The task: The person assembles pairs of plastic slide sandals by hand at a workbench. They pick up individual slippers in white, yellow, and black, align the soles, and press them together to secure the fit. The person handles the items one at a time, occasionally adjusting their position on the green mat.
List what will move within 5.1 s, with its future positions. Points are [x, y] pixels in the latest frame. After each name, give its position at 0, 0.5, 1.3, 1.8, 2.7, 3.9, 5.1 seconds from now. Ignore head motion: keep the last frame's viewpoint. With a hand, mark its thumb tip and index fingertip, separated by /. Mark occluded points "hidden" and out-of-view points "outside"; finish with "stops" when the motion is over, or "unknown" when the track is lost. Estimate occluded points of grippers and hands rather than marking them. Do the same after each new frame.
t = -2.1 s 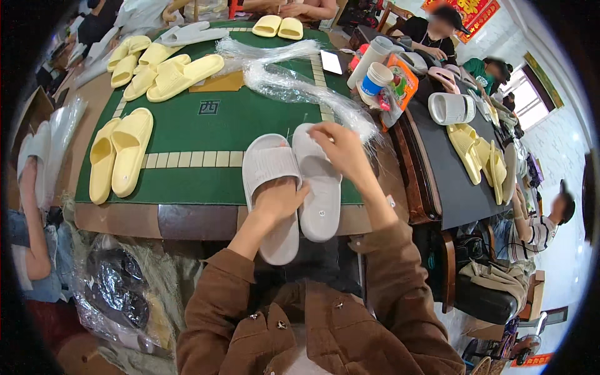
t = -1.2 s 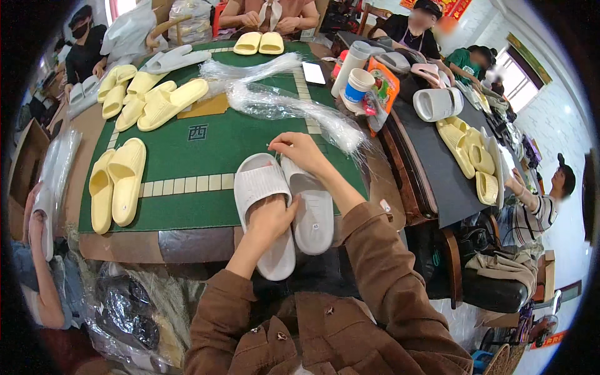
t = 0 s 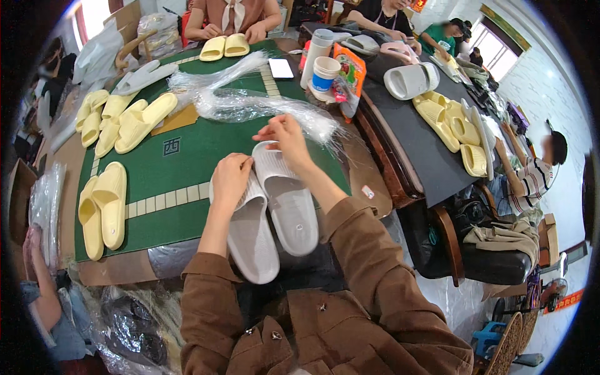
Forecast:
light gray slide sandal (left foot): [247, 227] [244, 226] [246, 225] [244, 210] [161, 217] [105, 217] [105, 217]
light gray slide sandal (right foot): [287, 199] [287, 199] [287, 199] [289, 194] [197, 198] [133, 200] [133, 200]
light gray slide sandal (left foot): [407, 82] [407, 82] [407, 82] [408, 82] [337, 200] [252, 180] [251, 222]
light gray slide sandal (right foot): [430, 76] [430, 76] [430, 76] [431, 73] [399, 190] [306, 190] [291, 203]
left hand: [250, 159]/[249, 160] [247, 157]/[246, 157] [247, 157]/[247, 155] [280, 212]/[272, 176] [172, 193]/[181, 163] [261, 187]/[251, 155] [254, 200]/[258, 177]
right hand: [272, 120]/[271, 122] [263, 128]/[263, 131] [393, 91]/[388, 86] [405, 88]/[431, 71] [343, 194]/[358, 186] [302, 181]/[329, 162] [326, 161]/[313, 156]

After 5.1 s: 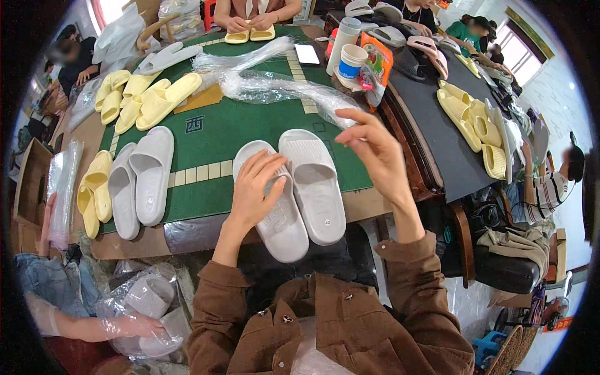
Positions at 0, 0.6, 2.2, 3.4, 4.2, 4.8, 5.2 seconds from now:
light gray slide sandal (right foot): [314, 186] [314, 186] [309, 194] stops
thin clear plastic tie: [345, 129] [369, 227] [292, 195] [257, 144] [273, 125] stops
left hand: [276, 180]/[281, 158] [297, 250]/[306, 241] [294, 188]/[279, 185] [300, 181]/[281, 187] [272, 128]/[272, 124] [266, 126]/[269, 128] [266, 129]/[269, 133]
right hand: [351, 145]/[339, 139] [462, 188]/[454, 157] [295, 186]/[296, 182] [255, 145]/[260, 140] [279, 125]/[279, 124] [280, 127]/[279, 125] [277, 131]/[276, 129]

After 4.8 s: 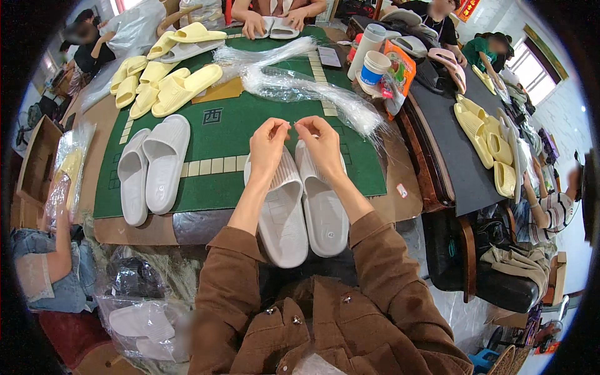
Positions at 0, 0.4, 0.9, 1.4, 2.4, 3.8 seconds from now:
light gray slide sandal (left foot): [278, 206] [278, 206] [278, 206] [278, 206] [281, 195] [232, 186]
light gray slide sandal (right foot): [324, 200] [324, 200] [324, 200] [324, 200] [329, 190] [279, 179]
yellow slide sandal (left foot): [472, 133] [472, 133] [472, 133] [472, 133] [475, 134] [444, 163]
yellow slide sandal (right foot): [479, 118] [479, 118] [479, 118] [479, 118] [483, 119] [460, 138]
thin clear plastic tie: [292, 127] [290, 128] [290, 129] [287, 133] [291, 139] [239, 136]
left hand: [285, 125]/[287, 128] [285, 128]/[287, 132] [288, 131]/[290, 135] [284, 134]/[286, 139] [297, 199]/[310, 168] [244, 192]/[258, 163]
right hand: [298, 127]/[298, 125] [296, 131]/[295, 129] [296, 130]/[296, 129] [293, 133]/[293, 131] [467, 130]/[469, 122] [460, 173]/[461, 150]

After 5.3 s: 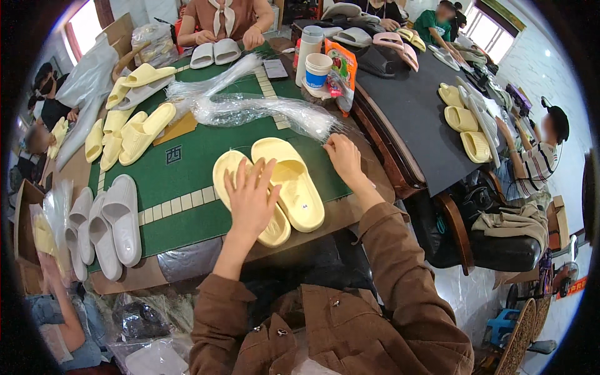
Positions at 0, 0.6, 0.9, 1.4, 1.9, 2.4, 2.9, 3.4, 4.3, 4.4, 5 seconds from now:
yellow slide sandal (left foot): [249, 199] [250, 201] [248, 199] [248, 199] [248, 199] [248, 199] [247, 202] [247, 203] [251, 212] stops
yellow slide sandal (right foot): [289, 183] [294, 190] [292, 189] [292, 189] [292, 189] [292, 189] [290, 190] [296, 190] [289, 206] stops
thin clear plastic tie: [324, 142] [359, 161] [368, 159] [482, 167] [355, 198] [335, 219] hidden hidden hidden hidden [252, 153]
left hand: [272, 186]/[268, 164] [298, 174]/[291, 152] [306, 135]/[297, 115] [293, 133]/[291, 122] [344, 208]/[348, 191] [273, 248]/[274, 242] [274, 203]/[249, 187] [284, 196]/[260, 198] [283, 203]/[267, 207] [282, 203]/[267, 208] [283, 201]/[264, 202]
right hand: [325, 145]/[331, 144] [392, 175]/[395, 182] [393, 172]/[392, 158] [503, 172]/[504, 165] [371, 177]/[368, 172] [402, 170]/[401, 158] [285, 185]/[283, 177] [288, 191]/[286, 185] [297, 183]/[286, 177] [296, 172]/[286, 167] [253, 145]/[255, 145]

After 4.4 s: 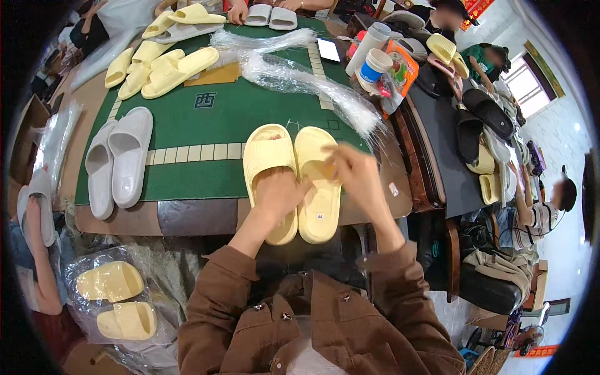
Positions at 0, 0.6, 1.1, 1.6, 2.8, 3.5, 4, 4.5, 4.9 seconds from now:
thin clear plastic tie: hidden [292, 122] [275, 127] [294, 124] [287, 121] [274, 117] [283, 115] [315, 119] [296, 111]
left hand: [308, 182]/[288, 182] [308, 180]/[286, 176] [308, 180]/[286, 180] [292, 166]/[287, 165] [282, 123]/[281, 124] [267, 115]/[268, 116] [276, 120]/[276, 120] [293, 135]/[289, 135] [275, 113]/[276, 114]
right hand: [336, 154]/[326, 146] [295, 114]/[296, 115] [280, 122]/[281, 126] [300, 107]/[295, 113] [293, 120]/[293, 117] [284, 118]/[287, 115] [292, 108]/[287, 105] [349, 93]/[341, 95] [339, 92]/[331, 94]

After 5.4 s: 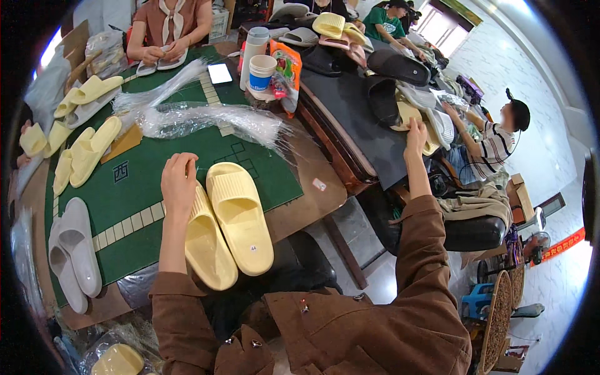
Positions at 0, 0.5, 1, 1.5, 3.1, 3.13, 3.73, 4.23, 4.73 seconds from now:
yellow slide sandal (left foot): [204, 237] [195, 230] [196, 229] [193, 227] [62, 262] stops
yellow slide sandal (right foot): [240, 217] [237, 219] [238, 219] [237, 216] [79, 242] stops
black slide sandal (left foot): [382, 99] [365, 106] [366, 137] [365, 137] [201, 222] [199, 224] [182, 224] [199, 221] [200, 223]
black slide sandal (right foot): [398, 67] [398, 67] [398, 67] [355, 98] [211, 207] [211, 206] [210, 219] stops
left hand: [189, 162]/[190, 160] [226, 244]/[219, 220] [235, 239]/[223, 211] [229, 232]/[216, 207] [74, 256]/[67, 235] [73, 257]/[65, 237] [168, 197]/[158, 182] [191, 197]/[177, 180] [188, 197]/[178, 182]
right hand: [405, 113]/[402, 117] [390, 124]/[388, 127] [413, 148]/[411, 144] [385, 106]/[380, 86] [213, 194]/[215, 194] [206, 196]/[210, 196] [221, 214]/[213, 202] [364, 65]/[341, 43] [199, 161]/[201, 159]

